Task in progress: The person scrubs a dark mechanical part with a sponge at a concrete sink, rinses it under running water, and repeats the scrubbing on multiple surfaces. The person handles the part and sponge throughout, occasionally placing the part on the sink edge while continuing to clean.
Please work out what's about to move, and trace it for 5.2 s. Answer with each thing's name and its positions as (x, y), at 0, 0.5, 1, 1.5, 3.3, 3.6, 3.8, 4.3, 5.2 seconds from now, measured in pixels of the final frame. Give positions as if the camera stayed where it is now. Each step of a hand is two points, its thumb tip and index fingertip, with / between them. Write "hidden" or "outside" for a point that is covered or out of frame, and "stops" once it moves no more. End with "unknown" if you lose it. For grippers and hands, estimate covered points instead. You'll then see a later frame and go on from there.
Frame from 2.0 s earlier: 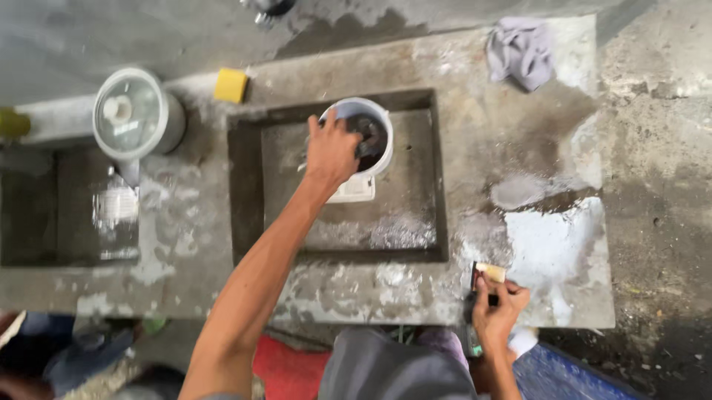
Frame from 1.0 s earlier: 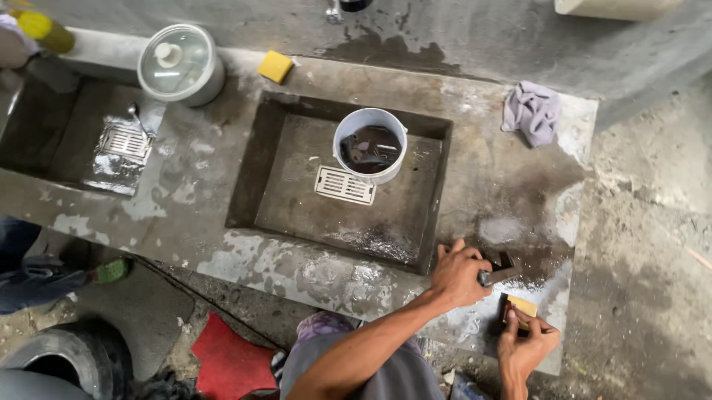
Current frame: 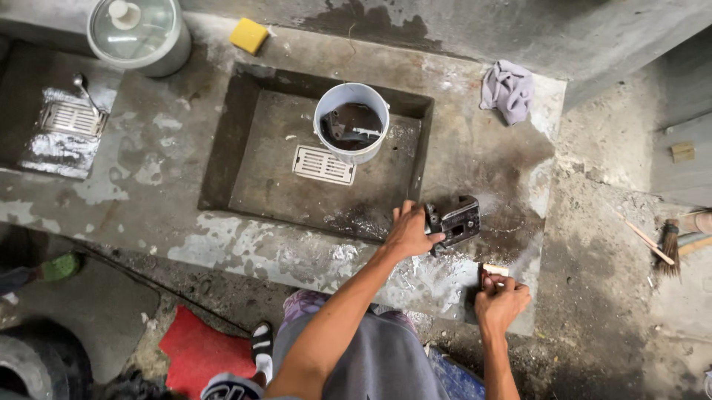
dark metal brake caliper: (453, 223) (450, 215) (450, 215) (450, 215) hidden (455, 194) (454, 197) (447, 197) (421, 254)
dark metal caliper bracket: (344, 129) (344, 129) (359, 133) (338, 124) hidden (271, 163) stops
left hand: (443, 241)/(432, 215) (399, 182)/(402, 169) (351, 149)/(347, 137) (333, 111)/(322, 112) (459, 162)/(455, 119) (453, 234)/(457, 180) (439, 238)/(453, 180) (424, 222)/(446, 183) (450, 261)/(440, 248)

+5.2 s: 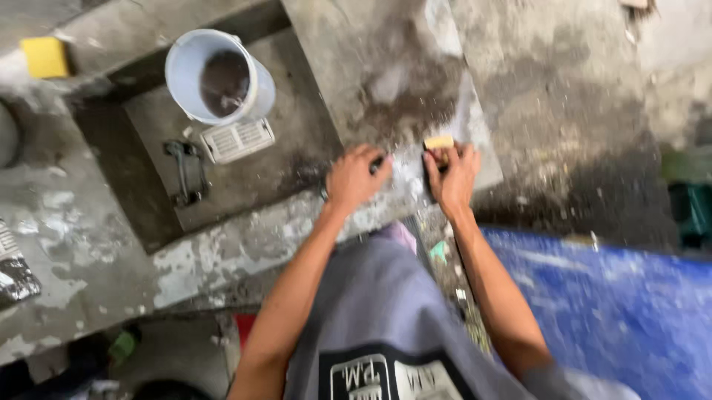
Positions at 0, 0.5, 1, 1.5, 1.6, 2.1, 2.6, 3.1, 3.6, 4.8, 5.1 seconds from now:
dark metal brake caliper: (367, 169) (362, 170) (373, 171) (368, 174) (372, 170) (373, 170) (380, 157) (383, 153) (384, 153) (381, 154) (379, 158)
yellow sponge with brown sandpaper: (439, 148) (441, 143) (405, 154) (383, 160) (372, 172) (388, 159) (380, 131) (379, 124) (383, 134) (379, 131) (372, 142)
left hand: (392, 160)/(380, 152) (365, 196)/(357, 151) (366, 189)/(359, 160) (369, 189)/(360, 161) (369, 189)/(360, 161) (374, 185)/(359, 154) (376, 171)/(366, 153) (379, 166)/(361, 142) stops
right hand: (428, 155)/(441, 150) (427, 154)/(440, 150) (398, 168)/(409, 161) (371, 180)/(376, 173) (369, 181)/(372, 174) (378, 168)/(382, 160) (376, 151)/(384, 146) (371, 145)/(380, 137) (378, 145)/(382, 139) stops

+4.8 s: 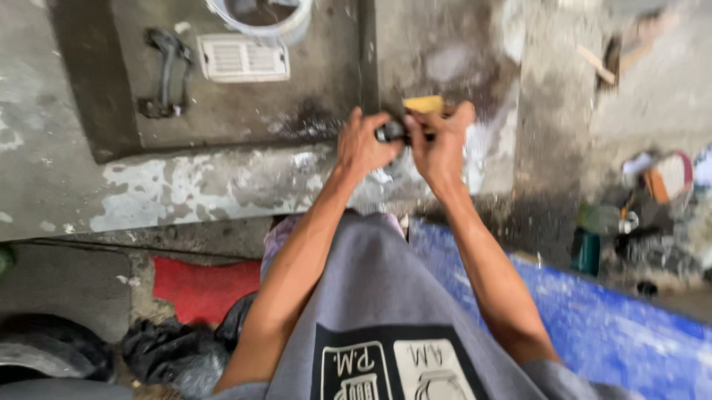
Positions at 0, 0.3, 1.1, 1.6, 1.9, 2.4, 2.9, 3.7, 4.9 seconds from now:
dark metal brake caliper: (395, 131) (391, 135) (401, 133) (402, 134) (404, 135) (392, 132) (397, 128) (380, 132) (384, 128)
yellow sponge with brown sandpaper: (423, 108) (412, 116) (445, 102) (447, 111) (458, 112) (437, 125) (469, 131) (436, 149) (422, 108)
left hand: (399, 143)/(389, 116) (399, 140)/(386, 115) (396, 144)/(388, 118) (398, 144)/(390, 119) (397, 143)/(390, 119) (391, 145)/(383, 119) (395, 128)/(377, 106) (374, 114)/(354, 119) (382, 113)/(335, 95)
right hand: (418, 123)/(424, 117) (417, 122)/(422, 117) (415, 116)/(422, 114) (425, 122)/(431, 125) (439, 124)/(447, 129) (435, 129)/(439, 136) (458, 140)/(463, 146) (426, 160)/(431, 156) (428, 120)/(433, 126)

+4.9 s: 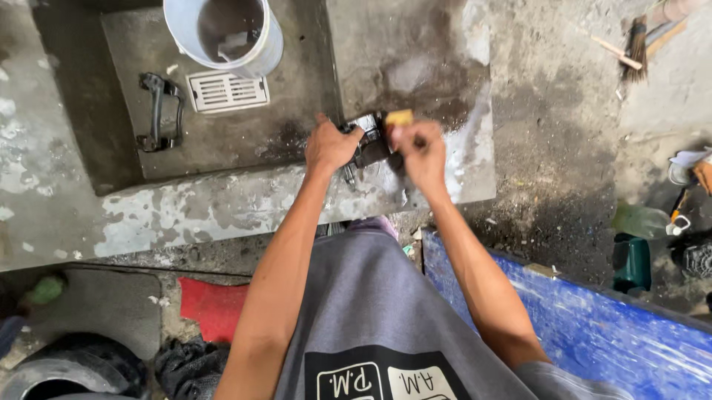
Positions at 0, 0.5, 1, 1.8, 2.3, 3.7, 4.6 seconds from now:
yellow sponge with brown sandpaper: (398, 121) (404, 145) (356, 167) (392, 163) (381, 163) (380, 157) (386, 195)
left hand: (360, 129)/(315, 116) (331, 105)/(322, 110) (336, 129)/(331, 126) (351, 134)/(333, 112) (361, 134)/(351, 123) (366, 138)/(356, 129) (373, 193)/(359, 172)
right hand: (405, 132)/(412, 138) (401, 153)/(407, 156) (361, 184)/(377, 154) (380, 178)/(403, 152) (372, 173)/(390, 152) (381, 175)/(392, 152) (385, 200)/(403, 172)

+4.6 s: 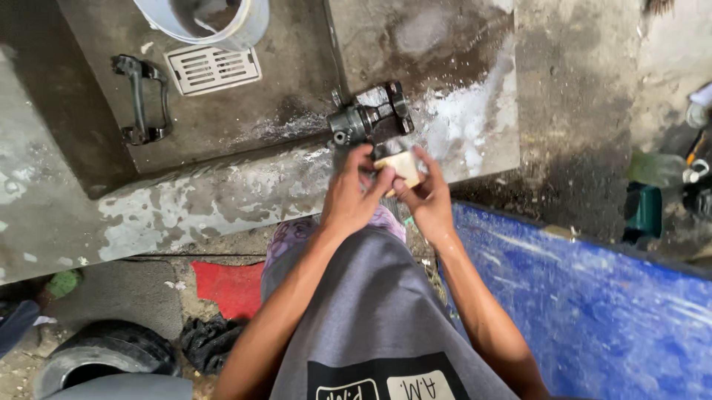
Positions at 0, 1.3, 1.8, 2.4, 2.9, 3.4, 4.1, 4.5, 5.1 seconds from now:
dark metal brake caliper: (370, 118) (370, 118) (364, 110) (395, 126) (392, 123) (396, 121) (389, 115) (392, 123) (391, 117)
yellow sponge with brown sandpaper: (398, 170) (298, 162) (438, 123) (447, 115) (411, 121) (422, 131) (411, 133) (413, 141) (407, 141)
left hand: (384, 169)/(366, 147) (295, 166)/(296, 161) (371, 125)/(317, 104) (388, 133)/(390, 73) (388, 122)/(353, 94) (395, 120)/(361, 92) (405, 143)/(355, 91) (406, 162)/(354, 123) (395, 155)/(356, 119)
right hand: (398, 175)/(415, 143) (308, 182)/(312, 164) (430, 135)/(447, 108) (452, 118)/(467, 91) (434, 129)/(414, 110) (451, 136)/(424, 120) (432, 137)/(425, 120) (438, 139)/(414, 128) (430, 144)/(414, 128)

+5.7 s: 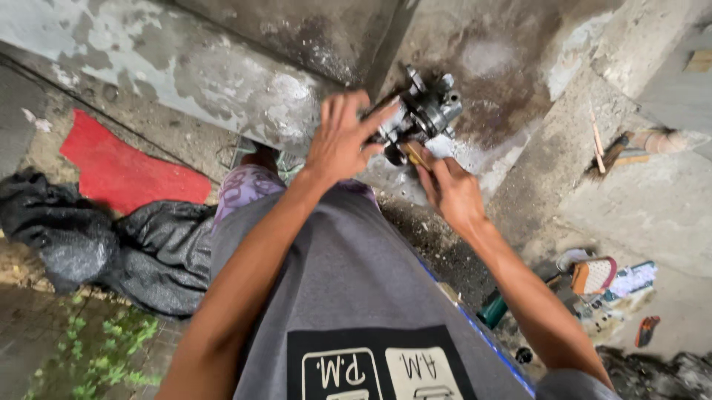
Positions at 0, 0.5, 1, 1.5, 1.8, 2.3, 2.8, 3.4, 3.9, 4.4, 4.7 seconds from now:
yellow sponge with brown sandpaper: (416, 156) (438, 160) (440, 162) (437, 167) (443, 162) (436, 157) (434, 158) (434, 163) (429, 180) (405, 195) (406, 181)
left hand: (380, 152)/(394, 106) (369, 150)/(390, 134) (371, 150)/(389, 129) (404, 166)/(409, 139) (436, 176)/(437, 151) (429, 164)/(431, 130) (413, 155)/(421, 133) (419, 159)/(416, 139) (409, 183)/(415, 161) (387, 193)/(387, 183) (396, 136)/(399, 116)
right hand: (423, 166)/(432, 152) (440, 170)/(453, 153) (433, 179)/(442, 159) (441, 168)/(445, 160) (444, 166)/(449, 146) (436, 170)/(451, 152) (438, 173)/(457, 153) (436, 174)/(459, 163) (421, 188)/(445, 172) (398, 195)/(430, 176) (394, 185)/(424, 175)

